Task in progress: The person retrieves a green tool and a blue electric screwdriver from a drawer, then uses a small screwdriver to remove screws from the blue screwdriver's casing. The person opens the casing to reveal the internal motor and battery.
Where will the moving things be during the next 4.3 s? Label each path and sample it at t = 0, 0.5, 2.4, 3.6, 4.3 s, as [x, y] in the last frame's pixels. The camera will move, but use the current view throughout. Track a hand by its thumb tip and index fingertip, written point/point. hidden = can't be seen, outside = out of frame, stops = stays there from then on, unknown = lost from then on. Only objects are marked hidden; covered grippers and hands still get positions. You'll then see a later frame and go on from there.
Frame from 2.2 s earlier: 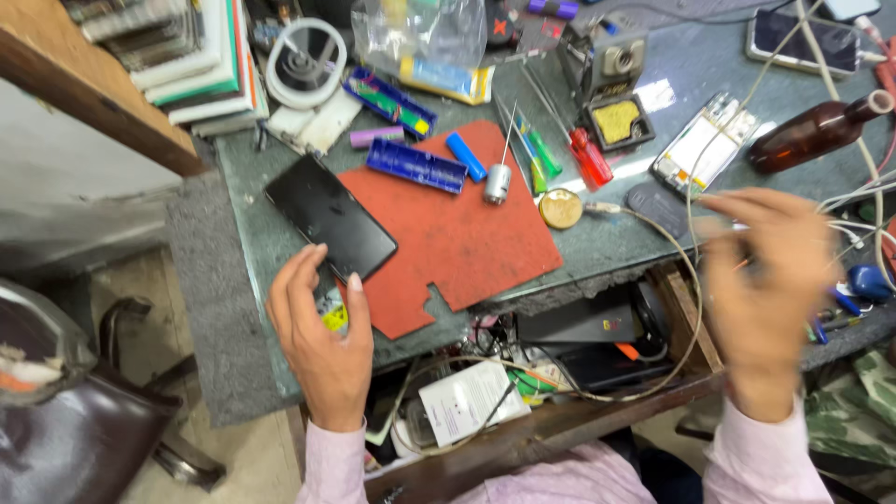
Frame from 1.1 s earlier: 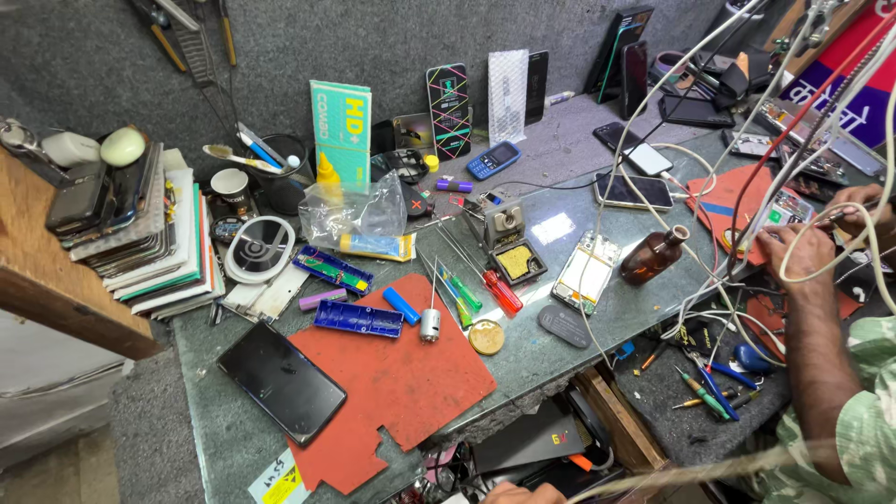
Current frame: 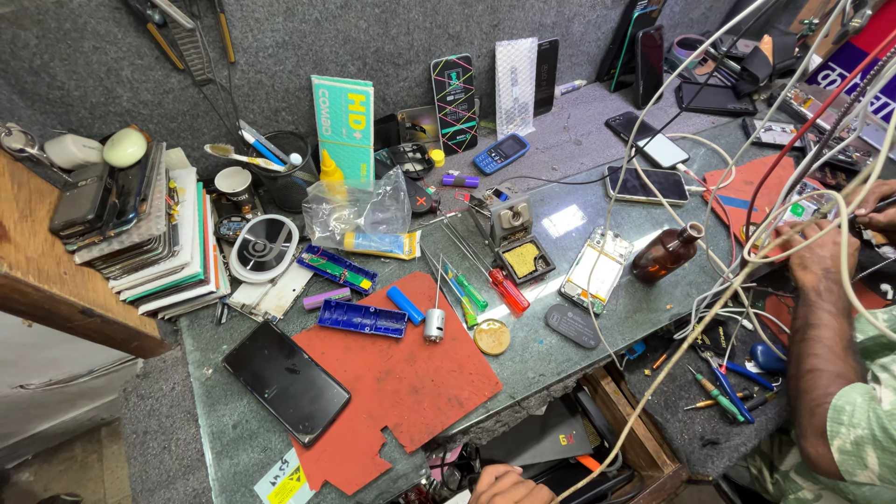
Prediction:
long beige cable: [675, 357] [670, 353] [627, 371] [698, 448] [665, 502]
left hand: [581, 484]/[554, 495] [580, 481]/[557, 493] [536, 495]/[530, 484] outside/[409, 498] outside
right hand: [786, 171]/[781, 160] [771, 161]/[764, 148] [703, 414]/[710, 361] [703, 468]/[661, 425] [703, 470]/[672, 428]

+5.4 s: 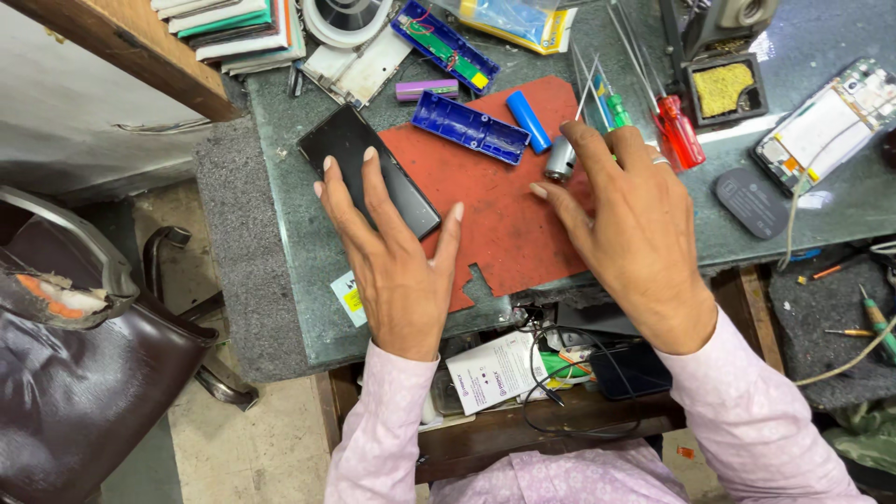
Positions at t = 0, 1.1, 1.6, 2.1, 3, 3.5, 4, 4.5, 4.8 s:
green cylindrical tool: [563, 367] [563, 367] [563, 367] [563, 367] [563, 367] [511, 377] [513, 390] [555, 379] [573, 352]
black smartphone: [370, 172] [366, 177] [376, 176] [375, 193] stops
white printed leaflet: [496, 371] [496, 371] [496, 371] [496, 371] [434, 365] [447, 368] [416, 368] [404, 384] [404, 384]
left hand: [455, 210]/[368, 155] [434, 218]/[358, 175] [440, 215]/[376, 156] [469, 298]/[453, 285] [394, 405]/[412, 350] [434, 391]/[427, 350] [463, 399]/[486, 351] [550, 413]/[535, 330] [518, 394]/[505, 340]
right hand: [546, 188]/[570, 129] [570, 188]/[598, 125] [613, 203]/[624, 165] [606, 366]/[575, 348] [560, 368]/[529, 353] [525, 391]/[508, 356] [543, 387]/[511, 367] [580, 381]/[579, 324] [610, 345]/[618, 315]

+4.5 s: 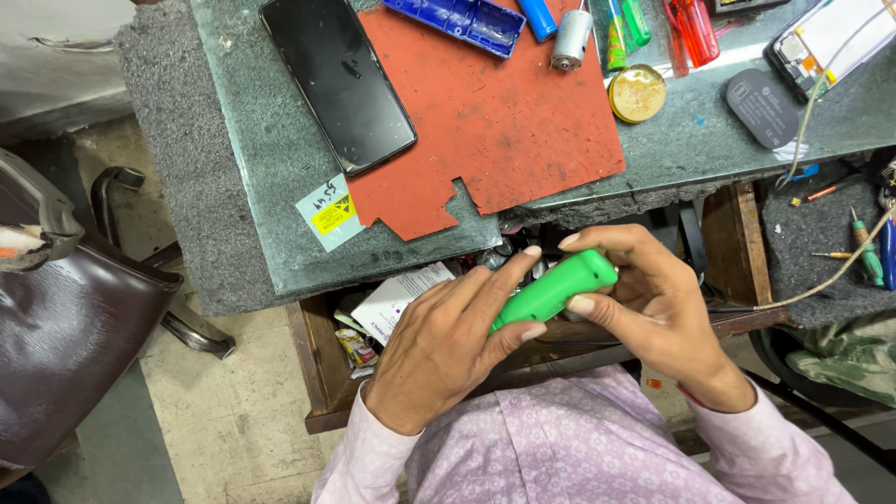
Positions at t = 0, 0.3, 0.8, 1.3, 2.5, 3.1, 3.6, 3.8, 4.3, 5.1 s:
green cylindrical tool: [553, 290] [570, 267] [585, 255] [578, 252] [563, 264] [547, 285] [559, 278] [563, 295] [515, 339] [445, 307]
flat black box with G logo: [612, 238] [612, 238] [612, 238] [612, 238] [612, 238] [612, 238] [612, 238] [612, 238] [612, 238] [639, 214]
left hand: [542, 333]/[526, 248] [509, 315]/[494, 260] [485, 296]/[473, 259] [496, 289]/[489, 272] [472, 275]/[466, 287] [495, 279]/[488, 266] [521, 303]/[519, 250] [547, 324]/[524, 285] [531, 367]/[516, 313] [452, 306]/[432, 289]
right hand: [573, 301]/[573, 242] [604, 265]/[613, 234] [627, 257]/[624, 229] [621, 259]/[613, 232] [590, 286]/[601, 248] [587, 299]/[610, 279] [590, 290]/[611, 251] [570, 299]/[577, 264] [565, 326]/[544, 295] [674, 254]/[650, 218]

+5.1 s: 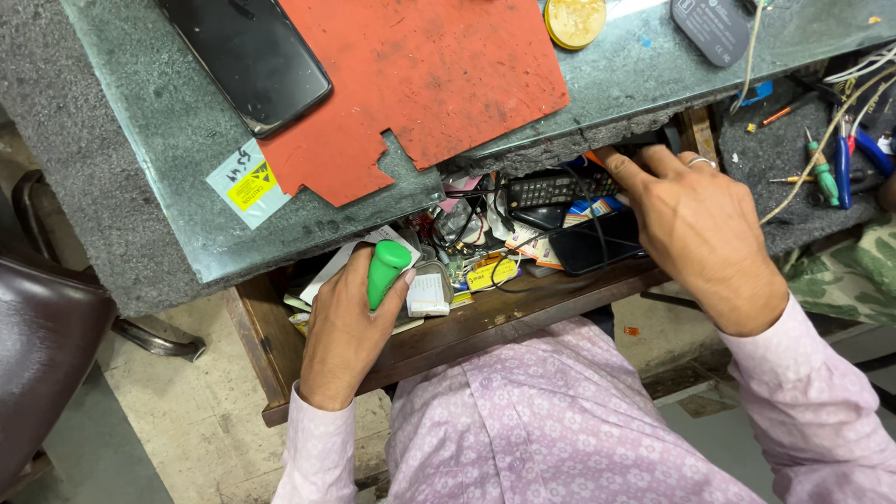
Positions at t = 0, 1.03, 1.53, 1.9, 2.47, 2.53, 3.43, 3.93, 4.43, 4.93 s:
green cylindrical tool: [386, 272] [390, 271] [390, 270] [390, 269] [392, 268] [392, 269] [462, 275] [429, 282] [455, 290] [453, 272]
blue electric screwdriver: hidden hidden [564, 173] [559, 176] [564, 203] [562, 211] [533, 250] [590, 244] [658, 233] [642, 133]
flat black box with G logo: [595, 154] [584, 164] hidden hidden hidden hidden [556, 181] stops
left hand: [409, 274]/[386, 259] [405, 276]/[387, 252] [404, 277]/[384, 248] [402, 276]/[382, 247] [402, 275]/[383, 253] [404, 275]/[386, 253] [508, 286]/[481, 256] [471, 285]/[459, 283] [504, 311]/[480, 282] [441, 297]/[442, 261]
right hand: [634, 193]/[607, 157] [628, 206]/[594, 166] [593, 183]/[580, 167] [584, 180]/[584, 182] [577, 217]/[562, 180] [576, 224]/[557, 183] [521, 283]/[512, 243] [572, 269]/[566, 212] [652, 260]/[630, 197] [620, 138]/[626, 73]

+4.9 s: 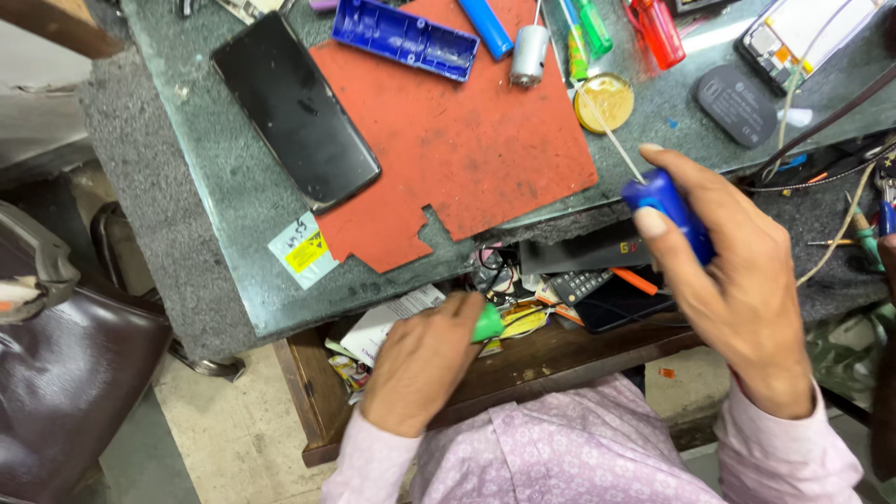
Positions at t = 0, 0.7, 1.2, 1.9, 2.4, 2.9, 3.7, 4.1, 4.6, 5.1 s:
green cylindrical tool: [484, 323] [535, 64] [526, 92] [508, 133] [506, 109] [507, 93] [475, 301] [448, 305] [475, 322] [489, 321]
blue electric screwdriver: [668, 216] [656, 209] [668, 236] [688, 239] [681, 239] [674, 242] [612, 295] [607, 289] [614, 283] [638, 295]
silver DC motor with long shaft: [528, 55] [523, 47] [538, 69] [539, 95] [519, 81] [540, 70] [561, 73] stops
left hand: [473, 347]/[474, 313] [558, 85]/[507, 52] [541, 107]/[518, 60] [542, 131]/[525, 71] [537, 109]/[495, 106] [550, 93]/[493, 96] [520, 285]/[502, 274] [497, 289]/[478, 276] [512, 319]/[493, 304] [519, 327]/[502, 310]
right hand: [647, 219]/[652, 160] [634, 200]/[658, 145] [649, 241]/[678, 186] [675, 241]/[701, 190] [669, 239]/[693, 187] [662, 239]/[683, 189] [637, 263]/[592, 229] [653, 244]/[591, 215] [630, 258]/[596, 207] [660, 229]/[590, 228]

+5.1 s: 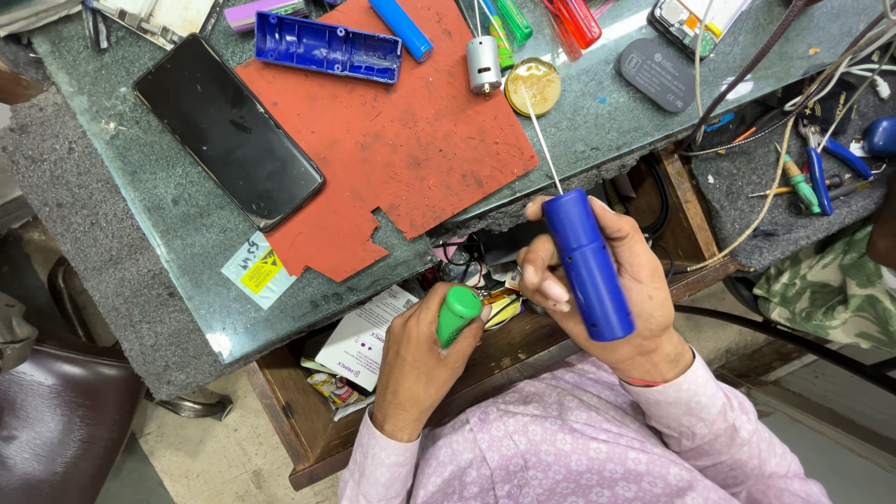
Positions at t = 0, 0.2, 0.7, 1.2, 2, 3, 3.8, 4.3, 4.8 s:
green cylindrical tool: [456, 315] [457, 314] [484, 296] hidden hidden hidden [515, 305] stops
blue electric screwdriver: [588, 266] [582, 271] [568, 271] [548, 255] [542, 260] [555, 275] [505, 255] [439, 256] [424, 258]
left hand: [486, 316]/[467, 302] [485, 315]/[467, 303] [481, 321]/[473, 275] [526, 283]/[524, 272] [527, 314]/[540, 295] [534, 312]/[535, 287] [507, 238]/[497, 177] [437, 232]/[451, 199] [413, 232]/[437, 199]
right hand: [599, 201]/[534, 209] [589, 204]/[519, 216] [598, 211]/[530, 221] [581, 188]/[494, 195] [568, 186]/[491, 210] [555, 199]/[474, 251] [515, 201]/[493, 197] unknown

